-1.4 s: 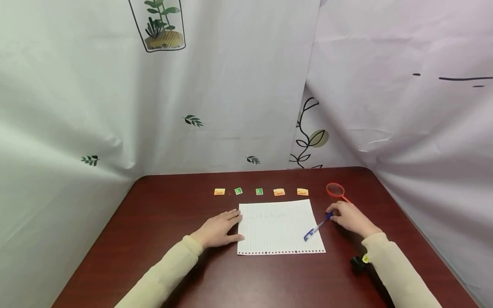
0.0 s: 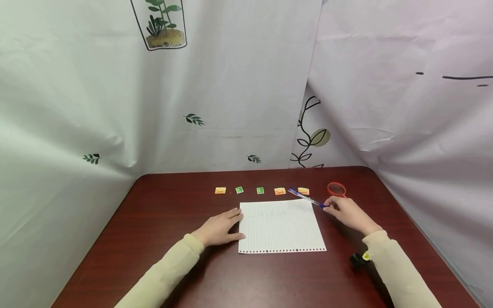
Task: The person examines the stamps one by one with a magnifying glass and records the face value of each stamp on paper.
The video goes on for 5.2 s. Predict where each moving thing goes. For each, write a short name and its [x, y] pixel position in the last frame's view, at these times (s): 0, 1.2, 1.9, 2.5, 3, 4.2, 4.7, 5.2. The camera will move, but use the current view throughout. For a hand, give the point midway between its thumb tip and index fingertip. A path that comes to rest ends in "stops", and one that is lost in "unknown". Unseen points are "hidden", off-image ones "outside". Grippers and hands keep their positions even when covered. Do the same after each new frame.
blue ballpoint pen: [309, 199] [331, 183] [334, 194] [319, 198] [313, 198] stops
right hand: [324, 211] [322, 199] [314, 203] [301, 208] [296, 209] stops

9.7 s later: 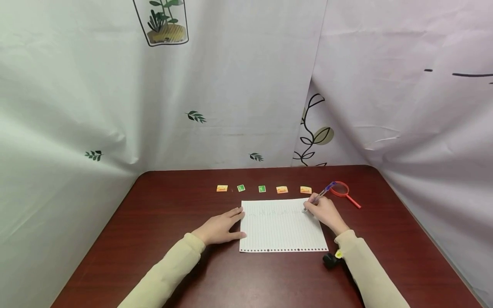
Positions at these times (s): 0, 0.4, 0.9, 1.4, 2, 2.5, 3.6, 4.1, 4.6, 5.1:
blue ballpoint pen: [320, 196] [321, 195] [321, 195] [322, 194] [322, 195] [325, 196] [339, 205] [336, 214] [326, 217] [335, 220]
right hand: [306, 207] [307, 207] [307, 206] [310, 205] [309, 204] [310, 204] [322, 199] [324, 205] [323, 208] [328, 209]

